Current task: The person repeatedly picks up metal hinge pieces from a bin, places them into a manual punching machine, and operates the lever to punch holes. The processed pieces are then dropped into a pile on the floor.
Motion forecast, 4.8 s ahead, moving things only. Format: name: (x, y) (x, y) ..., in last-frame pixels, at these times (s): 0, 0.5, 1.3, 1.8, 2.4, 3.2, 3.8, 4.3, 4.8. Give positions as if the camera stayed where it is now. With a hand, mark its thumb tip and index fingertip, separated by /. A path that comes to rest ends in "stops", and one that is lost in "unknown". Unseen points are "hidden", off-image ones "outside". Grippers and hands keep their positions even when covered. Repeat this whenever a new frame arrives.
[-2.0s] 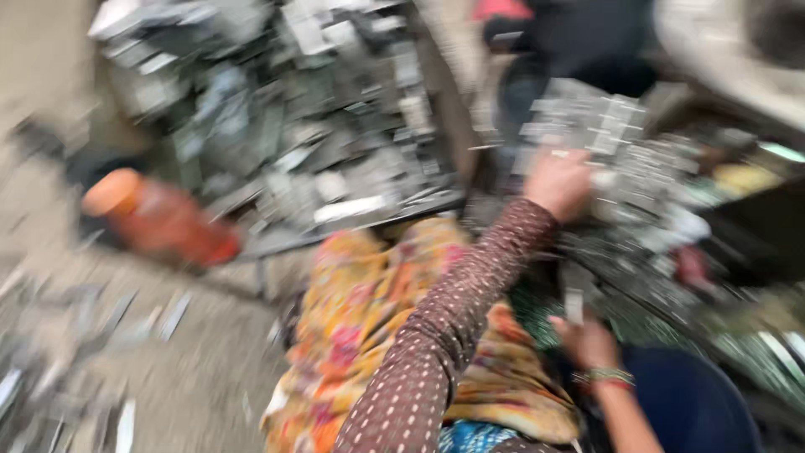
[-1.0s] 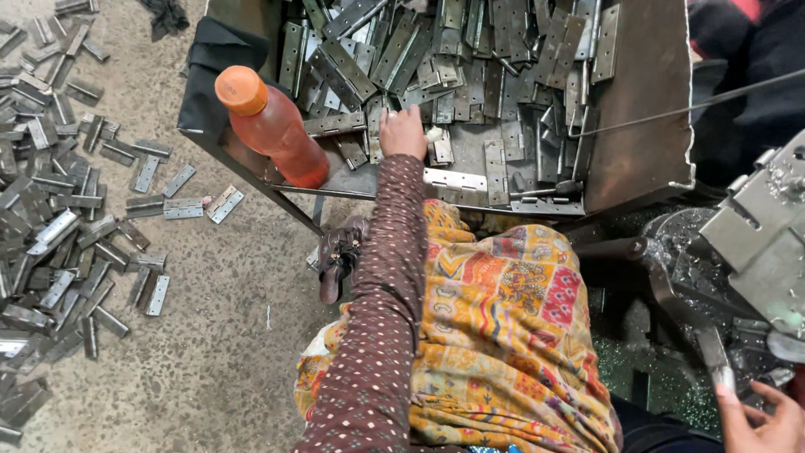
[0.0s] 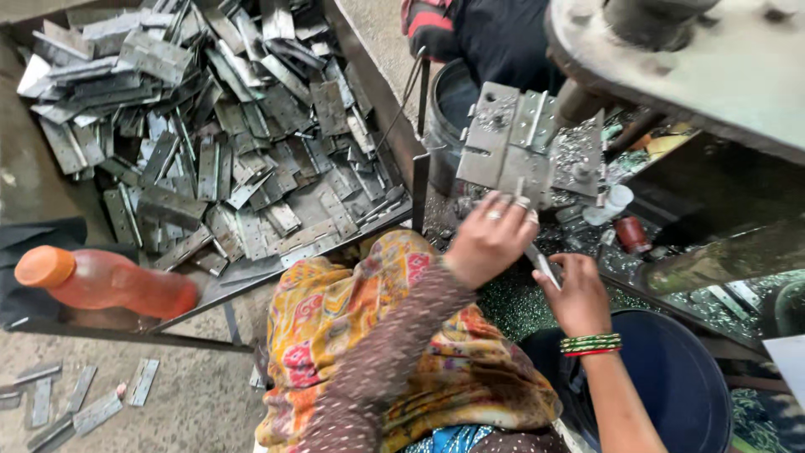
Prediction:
metal press lever handle: (541, 263) (536, 262) (538, 263) (538, 257) (532, 265) (526, 281) (550, 277) (550, 277) (533, 265)
steel hinge: (536, 121) (536, 121) (539, 105) (540, 96) hidden hidden hidden hidden hidden
steel hinge: (517, 195) (523, 174) (532, 159) (532, 146) (541, 125) (542, 119) (548, 228) (523, 164) (532, 160)
left hand: (520, 223)/(521, 209) (525, 209)/(516, 191) (523, 182)/(521, 175) (527, 168)/(522, 161) (542, 164)/(533, 157) (532, 154)/(527, 149) (537, 234)/(540, 222) (521, 189)/(503, 178) (524, 187)/(518, 168)
right hand: (536, 272)/(555, 258) (534, 272)/(553, 257) (526, 290)/(553, 281) (532, 288)/(556, 283) (528, 295)/(553, 289) (518, 306)/(540, 304) (588, 255)/(610, 244) (577, 256)/(598, 248) (535, 288)/(561, 273)

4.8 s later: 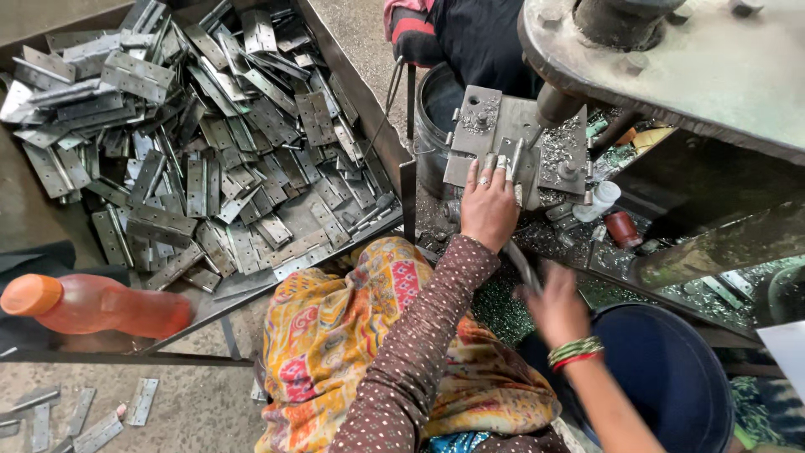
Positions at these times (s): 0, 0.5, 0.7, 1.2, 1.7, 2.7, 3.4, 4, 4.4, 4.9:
metal press lever handle: (523, 267) (533, 255) (526, 267) (520, 269) (515, 282) (531, 257) stops
steel hinge: (516, 164) (518, 147) (519, 139) (515, 149) (515, 148) (522, 122) stops
brass-tinted steel hinge: (299, 253) (299, 253) (299, 253) (299, 253) (299, 253) (299, 253) (299, 253) (309, 234) (457, 144) (489, 183)
left hand: (509, 190)/(504, 172) (511, 178)/(506, 166) (513, 167)/(507, 154) (509, 173)/(505, 166) (512, 175)/(502, 167) (518, 165)/(509, 159) (355, 202)/(350, 192) (311, 240)/(315, 229) (459, 170)/(456, 153) (491, 215)/(472, 190)
right hand: (527, 290)/(552, 274) (526, 288)/(552, 277) (518, 296)/(545, 292) (515, 294)/(540, 291) (513, 305)/(533, 300) (524, 290)/(550, 285) (535, 277)/(557, 269) (530, 274)/(548, 266) (522, 281)/(542, 271) (520, 283)/(548, 278)

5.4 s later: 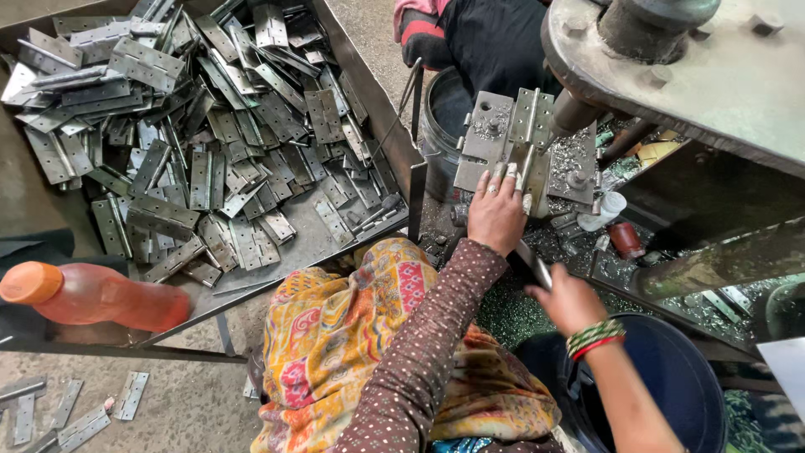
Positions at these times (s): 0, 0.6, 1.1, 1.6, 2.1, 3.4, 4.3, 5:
metal press lever handle: (536, 267) (535, 278) (536, 273) (540, 269) (541, 271) (542, 287) (522, 293) (522, 292)
brass-tinted steel hinge: (527, 171) (523, 164) (523, 159) (531, 144) (534, 139) (491, 176) (525, 176) (524, 167)
left hand: (519, 201)/(513, 185) (526, 201)/(517, 182) (523, 193)/(514, 178) (528, 182)/(524, 172) (528, 181)/(526, 179) (519, 198)/(516, 184) (517, 201)/(510, 189) (515, 200)/(512, 190)
right hand: (530, 293)/(555, 284) (528, 309)/(554, 300) (526, 304)/(551, 298) (532, 302)/(557, 297) (535, 304)/(563, 295) (571, 271)/(592, 262) (512, 321)/(537, 301) (517, 322)/(542, 308)

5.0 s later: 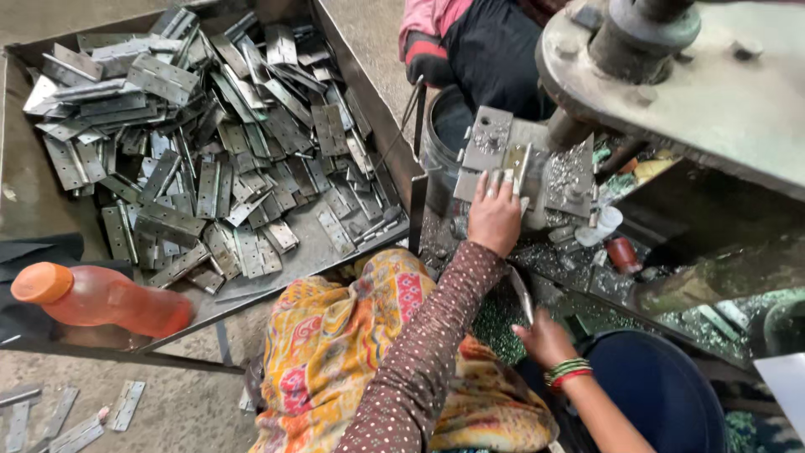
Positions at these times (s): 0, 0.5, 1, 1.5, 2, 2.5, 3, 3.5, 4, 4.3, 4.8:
metal press lever handle: (521, 293) (524, 290) (532, 293) (556, 278) (542, 274) (533, 274) (536, 279) (527, 295) (526, 290) (534, 279) (539, 274)
brass-tinted steel hinge: (523, 170) (532, 152) (524, 128) (527, 130) (530, 133) (530, 133) (530, 133) (530, 133) hidden hidden hidden
steel hinge: (257, 252) (257, 252) (257, 252) (257, 252) (248, 240) (402, 197) (524, 187) (525, 177) (532, 158) (531, 151) (534, 139)
left hand: (515, 202)/(511, 193) (523, 194)/(520, 185) (522, 182)/(519, 181) (282, 236)/(262, 237) (247, 254)/(237, 253) (392, 226)/(398, 206) (516, 223)/(519, 201) (512, 215)/(509, 196) (515, 194)/(512, 179) (523, 188)/(518, 182) (527, 173)/(521, 166)
right hand: (516, 323)/(540, 310) (518, 318)/(544, 308) (524, 317)/(542, 322) (552, 301)/(581, 313) (541, 297)/(567, 303) (527, 297)/(554, 299) (524, 301)/(556, 297) (519, 318)/(541, 314) (515, 324)/(539, 315) (524, 315)/(552, 306) (527, 311)/(554, 302)

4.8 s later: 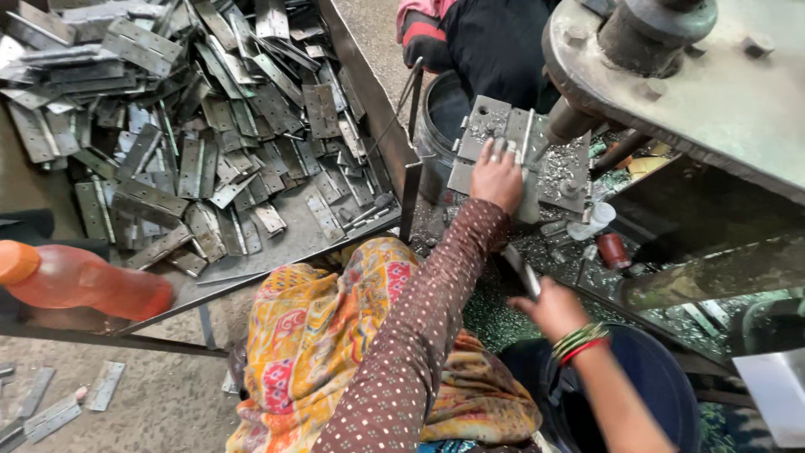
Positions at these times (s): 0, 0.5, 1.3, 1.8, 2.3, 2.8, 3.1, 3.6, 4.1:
metal press lever handle: (525, 273) (517, 271) (534, 293) (534, 293) (534, 293) (514, 295) (529, 268) (522, 276) (523, 282)
steel hinge: (526, 137) (518, 158) (498, 183) (511, 192) (518, 196) (528, 176) (525, 167) (522, 159) (526, 151)
left hand: (518, 171)/(512, 164) (514, 204)/(507, 192) (508, 206)/(501, 194) (505, 213)/(491, 197) (525, 218)/(510, 192) (522, 199)/(515, 178) (520, 202)/(510, 188) (521, 188)/(512, 171) (521, 191)/(511, 182)
right hand: (511, 309)/(538, 301) (524, 288)/(550, 277) (559, 278)/(585, 267) (550, 279)/(575, 266) (548, 277)/(571, 265) (504, 318)/(530, 307) (521, 302)/(547, 294) (517, 304)/(541, 297) (515, 310)/(540, 302)

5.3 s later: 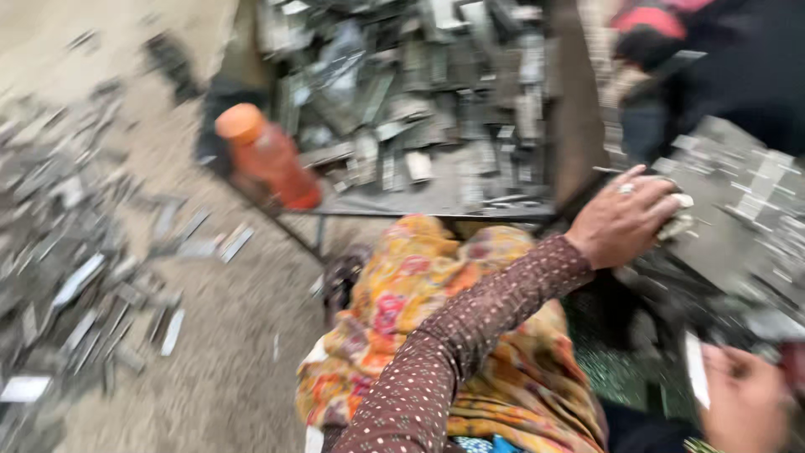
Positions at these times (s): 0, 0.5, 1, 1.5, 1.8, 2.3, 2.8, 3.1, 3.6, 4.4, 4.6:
metal press lever handle: (694, 359) (664, 319) (664, 319) (672, 320) (677, 327) (681, 331) (678, 329) (676, 328) (676, 327) (649, 321) (631, 322)
steel hinge: (402, 123) (402, 123) (381, 126) (598, 183) (704, 235) (712, 248) (687, 288) (706, 236) (705, 230) (711, 215) (711, 201)
left hand: (656, 220)/(671, 198) (366, 126)/(356, 101) (379, 149)/(375, 142) (578, 203)/(602, 187) (721, 266)/(724, 247) (694, 301)/(715, 280) (693, 322)/(707, 296) (709, 275)/(723, 256) (689, 289)/(697, 251) (688, 239)/(682, 224) (691, 228)/(685, 220)

